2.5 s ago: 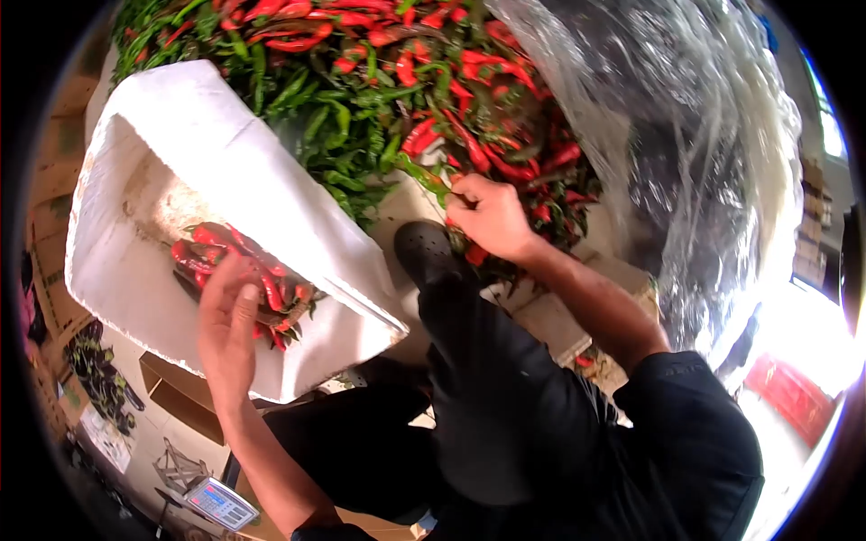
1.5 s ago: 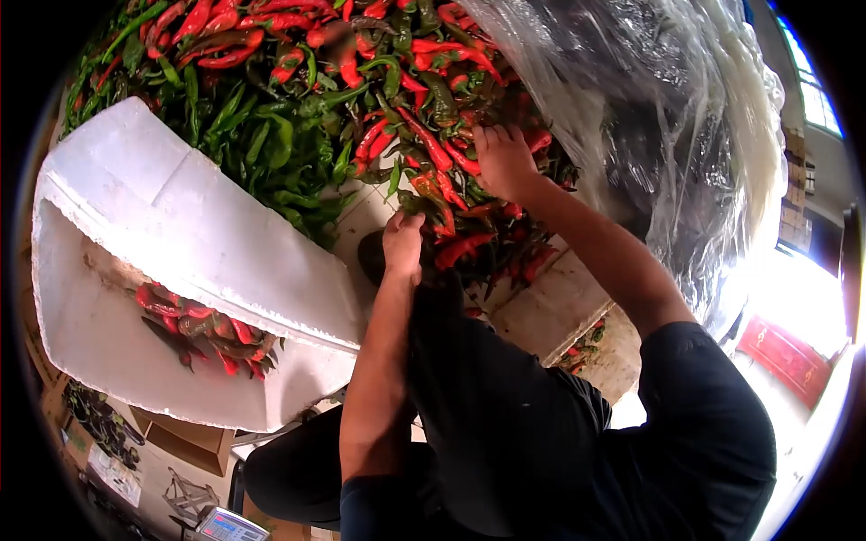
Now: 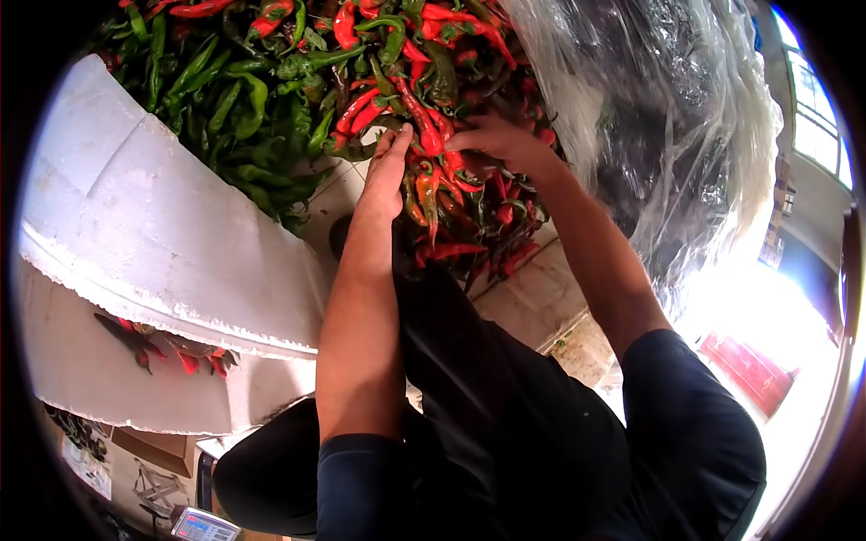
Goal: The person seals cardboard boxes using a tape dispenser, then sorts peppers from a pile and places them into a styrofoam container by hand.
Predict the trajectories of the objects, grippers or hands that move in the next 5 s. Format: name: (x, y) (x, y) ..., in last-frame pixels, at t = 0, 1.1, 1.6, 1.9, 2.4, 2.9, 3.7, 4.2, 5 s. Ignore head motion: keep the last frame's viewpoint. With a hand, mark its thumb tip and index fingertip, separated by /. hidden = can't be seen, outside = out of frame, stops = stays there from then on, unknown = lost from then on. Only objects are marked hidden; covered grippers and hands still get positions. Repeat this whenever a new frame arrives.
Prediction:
bunch of red and green peppers: (436, 169) (309, 198) (78, 398) (154, 333) (154, 333) (154, 333) (154, 333) (154, 333) hidden
bunch of red and dark green peppers: hidden hidden hidden (440, 236) (440, 236) (429, 222) (406, 197) (460, 186) (135, 335)
left hand: (409, 127)/(400, 128) (189, 367)/(191, 136) unknown
right hand: (454, 145)/(451, 148) (364, 356)/(355, 294) unknown

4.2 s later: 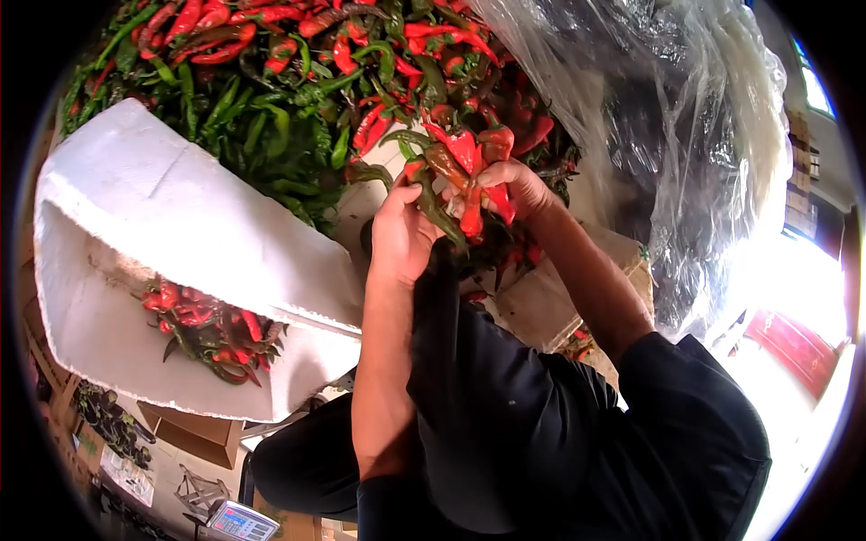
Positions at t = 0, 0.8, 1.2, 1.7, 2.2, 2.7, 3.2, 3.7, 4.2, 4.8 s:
bunch of red and dark green peppers: (457, 173) (184, 312) stops
bunch of mostly green peppers: hidden hidden (372, 123) (369, 114) (360, 107) (369, 120) (380, 118) (379, 112) (377, 101) (376, 105)
left hand: (414, 185)/(428, 164) (201, 399)/(179, 377) (261, 378)/(251, 354) (363, 308)/(363, 288) (339, 113)/(320, 103) (357, 127)/(339, 120) (367, 104)/(361, 105) (356, 100)/(357, 97) (356, 91)/(373, 80) (366, 113)/(377, 101)
right hand: (485, 179)/(451, 171) (383, 158)/(389, 141) (381, 168)/(383, 158) (362, 130)/(383, 129) (346, 121)/(346, 116) (357, 142)/(357, 124) (381, 140)/(409, 98) (382, 132)/(414, 84) (384, 112)/(411, 58) (390, 133)/(398, 86)

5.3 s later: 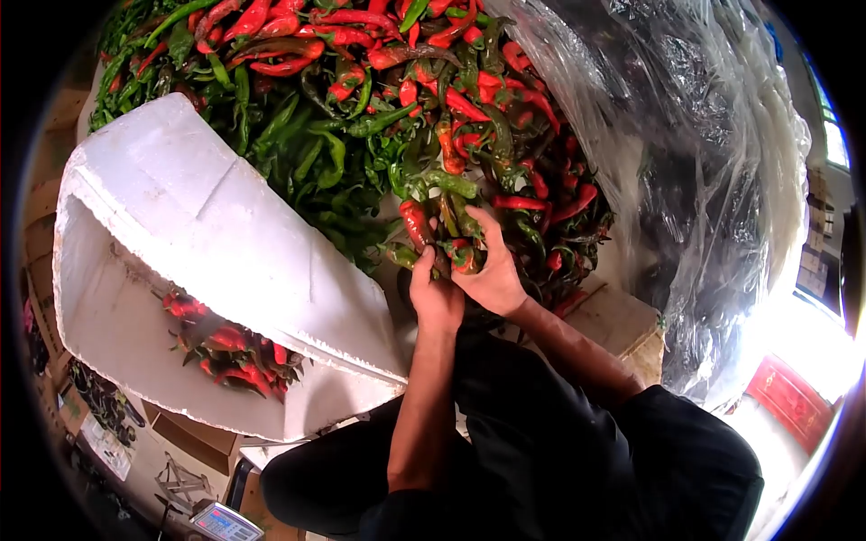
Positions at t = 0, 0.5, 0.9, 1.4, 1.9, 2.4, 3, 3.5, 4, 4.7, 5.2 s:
bunch of mostly green peppers: (436, 223) (392, 264) (157, 431) (225, 340) (225, 340) (225, 340) (225, 340) (225, 340) (225, 340) hidden hidden
few green peppers: hidden hidden hidden hidden (443, 201) (485, 208) (439, 162) (459, 166) hidden hidden hidden
small handful of green and red peppers: hidden hidden hidden hidden hidden hidden (417, 175) (427, 191) (386, 318) (229, 331) (229, 331)
orange-red pepper: hidden hidden hidden hidden hidden hidden hidden (450, 150) (450, 150) (453, 151) (440, 198)
left hand: (425, 248)/(434, 218) (392, 310)/(395, 250) (184, 453)/(178, 412) (321, 385)/(301, 355) (469, 301)/(471, 291) (427, 195)/(415, 156) (444, 188)/(438, 167) (445, 208)/(444, 199) (444, 340)/(389, 314) (296, 425)/(276, 393) (341, 435)/(329, 409)
right hand: (453, 263)/(472, 207) (423, 319)/(443, 251) (236, 482)/(161, 433) (393, 179)/(421, 150) (474, 201)/(479, 187) (483, 221)/(483, 214) (451, 188)/(450, 162) (460, 186)/(463, 170) (503, 202)/(500, 185) (442, 175)/(456, 181) (455, 239)/(452, 239)

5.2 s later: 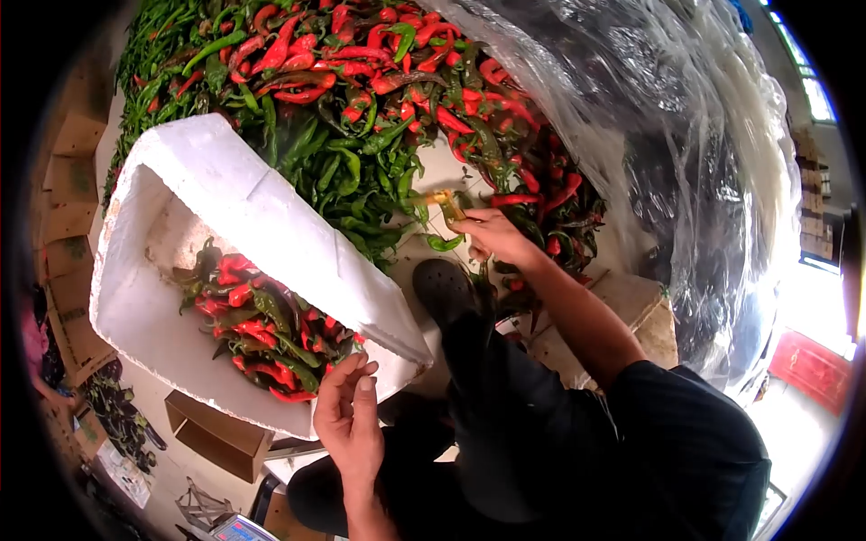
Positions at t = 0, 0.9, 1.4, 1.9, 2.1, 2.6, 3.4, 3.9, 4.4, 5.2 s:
orange-red pepper: (444, 203) (612, 399) (612, 399) (612, 399) (612, 399) hidden hidden hidden hidden hidden
small dark pepper scrap: hidden (628, 277) (599, 264) (646, 268) hidden hidden hidden hidden hidden hidden
handful of red and green peppers: hidden hidden hidden hidden (537, 309) (490, 305) (511, 207) (242, 318) (272, 321) (272, 321)
left hand: (366, 379)/(356, 359) (451, 409)/(456, 391) (433, 354)/(441, 344) (438, 341)/(447, 333) (438, 339)/(447, 331) (410, 352)/(416, 341) (424, 362)/(430, 349) (407, 384)/(413, 368) (372, 419)/(374, 402) (415, 513)/(418, 505)
right hand: (459, 227)/(456, 229) (672, 381)/(668, 375) (595, 263)/(604, 261) (647, 278)/(645, 262) (667, 351)/(660, 331) (491, 327)/(477, 310) (521, 209)/(489, 182) (221, 283)/(242, 198) (442, 212)/(442, 203) (480, 253)/(489, 243)

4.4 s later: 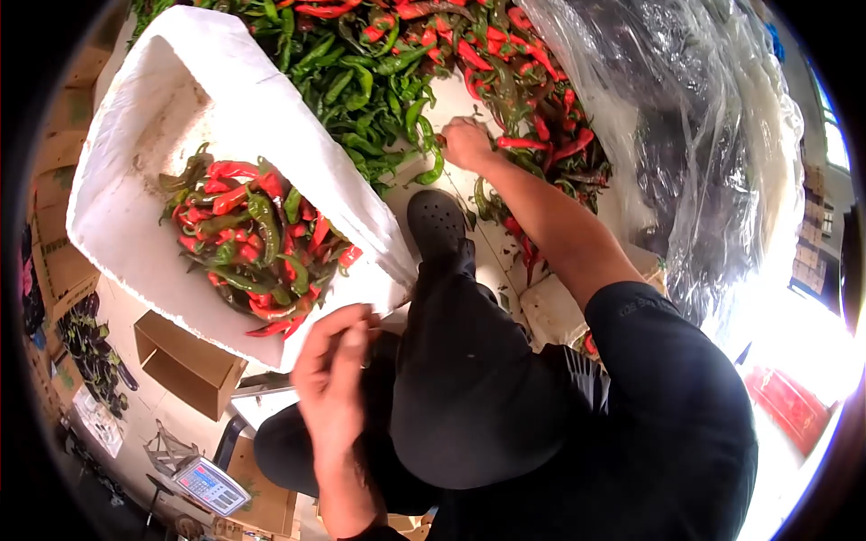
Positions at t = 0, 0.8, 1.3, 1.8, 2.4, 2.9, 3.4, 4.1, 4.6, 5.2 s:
handful of dark green peppers: hidden hidden (511, 200) (507, 199) (329, 284) (334, 276) stops
red pepper: (349, 257) (349, 257) (349, 257) (349, 257) (349, 257) (311, 242) (285, 201) hidden hidden hidden
left hand: (356, 329)/(360, 309) (384, 464)/(388, 455) (377, 463)/(384, 452) (384, 470)/(390, 458) (399, 460)/(403, 450) (390, 457)/(396, 448) (385, 461)/(392, 451) (373, 444)/(383, 440) (365, 442)/(372, 437) unknown
right hand: (449, 143)/(450, 135) (482, 190)/(492, 182) (501, 225)/(512, 214) (492, 196)/(496, 191) (330, 277)/(330, 261) (322, 241)/(323, 237) (261, 187)/(260, 185) (635, 355)/(636, 349) (592, 275)/(593, 265) (565, 191)/(562, 182)

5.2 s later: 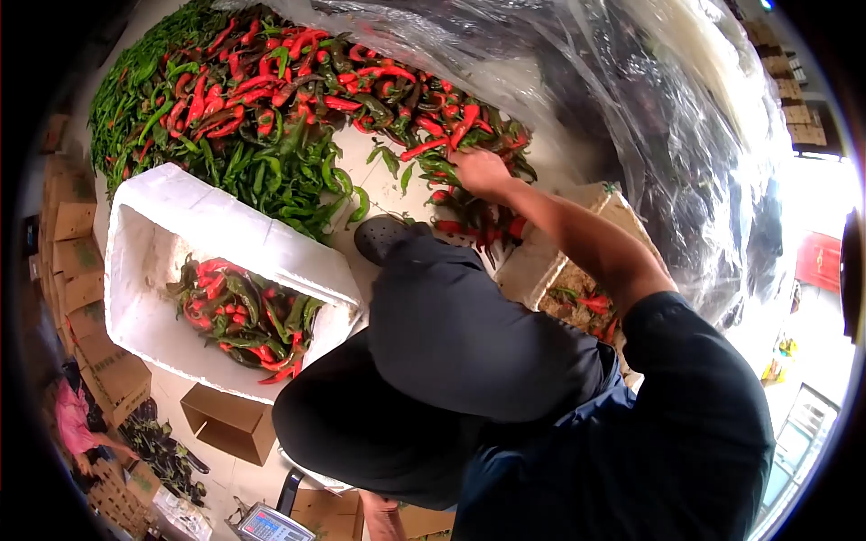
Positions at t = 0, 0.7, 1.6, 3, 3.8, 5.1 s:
short red pepper: (463, 162) (483, 151) hidden hidden hidden hidden
cluster of red and green peppers: hidden hidden (499, 255) (468, 216) (462, 205) (441, 165)
right hand: (461, 170)/(458, 164) (476, 171)/(484, 168) (697, 134)/(690, 105) (494, 243)/(485, 232) (489, 237)/(481, 227) (445, 166)/(444, 155)

